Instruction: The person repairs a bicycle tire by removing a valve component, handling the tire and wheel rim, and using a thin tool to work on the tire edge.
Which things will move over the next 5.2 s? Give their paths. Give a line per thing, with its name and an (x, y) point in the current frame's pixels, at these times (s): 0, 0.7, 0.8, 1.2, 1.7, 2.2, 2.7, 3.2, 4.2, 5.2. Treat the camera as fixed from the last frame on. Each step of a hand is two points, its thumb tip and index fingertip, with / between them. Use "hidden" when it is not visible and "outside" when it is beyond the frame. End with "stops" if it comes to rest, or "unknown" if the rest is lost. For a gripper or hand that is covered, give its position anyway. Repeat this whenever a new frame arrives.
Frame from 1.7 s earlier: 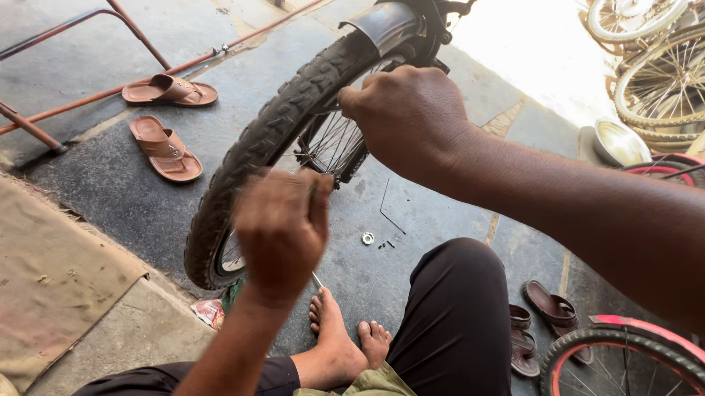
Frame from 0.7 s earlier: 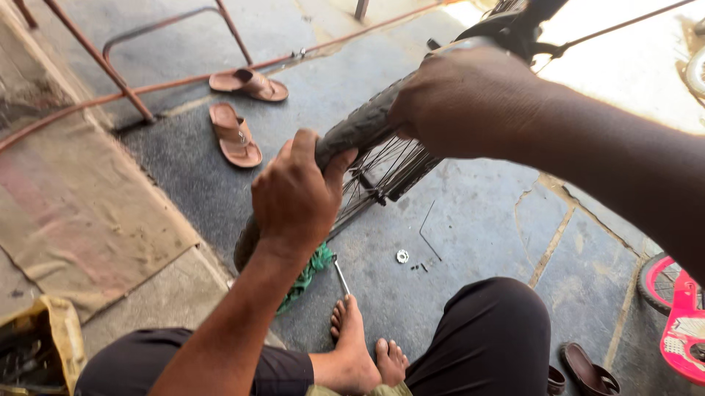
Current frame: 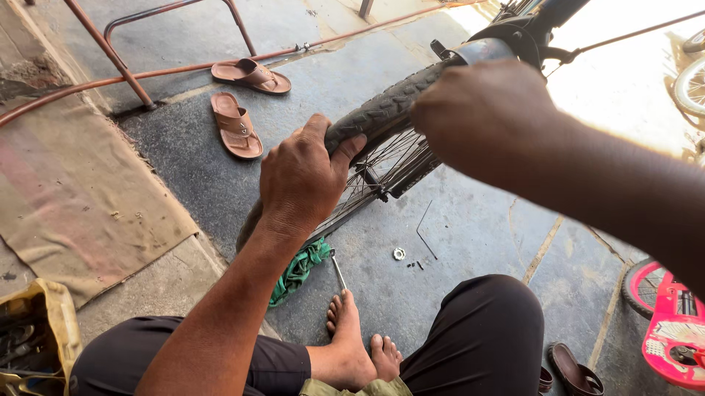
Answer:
bicycle front wheel with knobby black tire: (355, 165) (355, 165) (357, 165) (352, 175) (351, 180) (354, 182) (393, 179) (396, 185) (375, 184) (368, 193)
metal tire lever tool: hidden (408, 146) (406, 143) (412, 146) (415, 155) (411, 158) (416, 157) (422, 165) (420, 164) (416, 173)
left hand: (365, 137)/(329, 145) (364, 141)/(328, 146) (366, 146)/(327, 148) (385, 202)/(362, 176) (370, 157)/(371, 156) (376, 160)/(376, 152) (330, 222)/(336, 203) (376, 194)/(379, 188) (359, 173)/(362, 167) (342, 140)/(347, 141)
right hand: (445, 121)/(455, 132) (423, 153)/(438, 161) (421, 150)/(439, 160) (422, 156)/(440, 163) (426, 168)/(442, 172) (432, 168)/(432, 166) (428, 168)/(444, 170) (454, 179)/(457, 181) (451, 178)/(453, 180) (450, 192)/(451, 192)

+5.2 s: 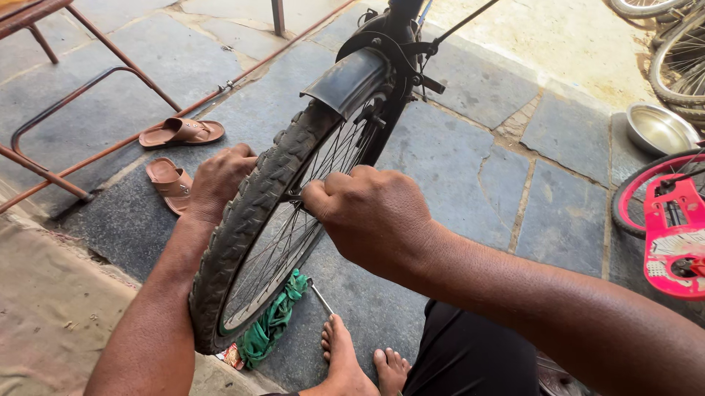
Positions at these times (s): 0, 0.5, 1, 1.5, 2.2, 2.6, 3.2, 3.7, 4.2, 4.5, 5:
metal tire lever tool: (296, 198) (297, 194) (299, 191) (298, 191) (296, 192) (296, 187) (291, 194) (286, 200) stops
thin broken wheel spoke: hidden (226, 179) hidden hidden hidden hidden hidden hidden hidden hidden (268, 236)
left hand: (256, 168)/(263, 167) (207, 127)/(208, 146) (247, 214)/(255, 196) (254, 190)/(250, 183) (228, 184)/(234, 181) (251, 209)/(246, 204) (248, 198)/(247, 180) (247, 209)/(250, 198) (250, 216)/(250, 207) (255, 211)/(262, 195) (254, 260)/(231, 172)
right hand: (340, 204)/(338, 204) (337, 204)/(332, 199) (339, 199)/(339, 198) (312, 190)/(330, 201) (340, 202)/(334, 197) (337, 193)/(336, 188) (306, 212)/(315, 220) (322, 202)/(319, 197) (321, 200)/(321, 198) (321, 203)/(318, 196) (321, 206)/(322, 200)

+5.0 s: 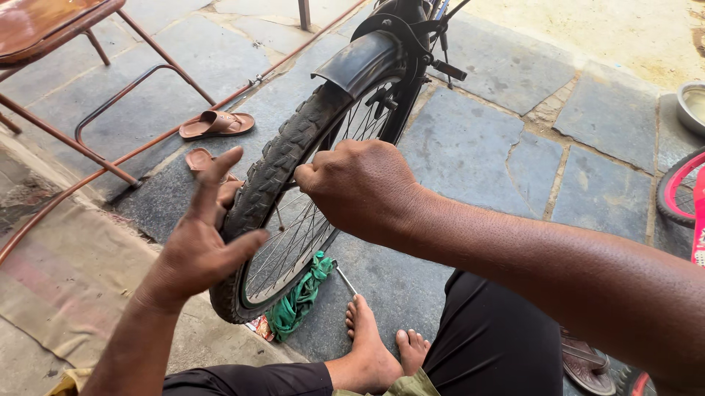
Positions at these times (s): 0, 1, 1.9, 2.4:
bicycle front wheel with knobby black tire: (297, 198) (283, 199) (251, 208) (251, 208)
metal tire lever tool: (291, 185) (289, 182) (278, 166) (278, 166)
thin broken wheel spoke: (278, 217) (205, 354) (336, 295) (323, 303)
left hand: (265, 240)/(241, 156) outside/(153, 383) (328, 310)/(326, 305) (316, 318)/(316, 314)
right hand: (328, 188)/(328, 183) (324, 177)/(327, 177) (296, 135)/(308, 110) (441, 195)/(445, 194)

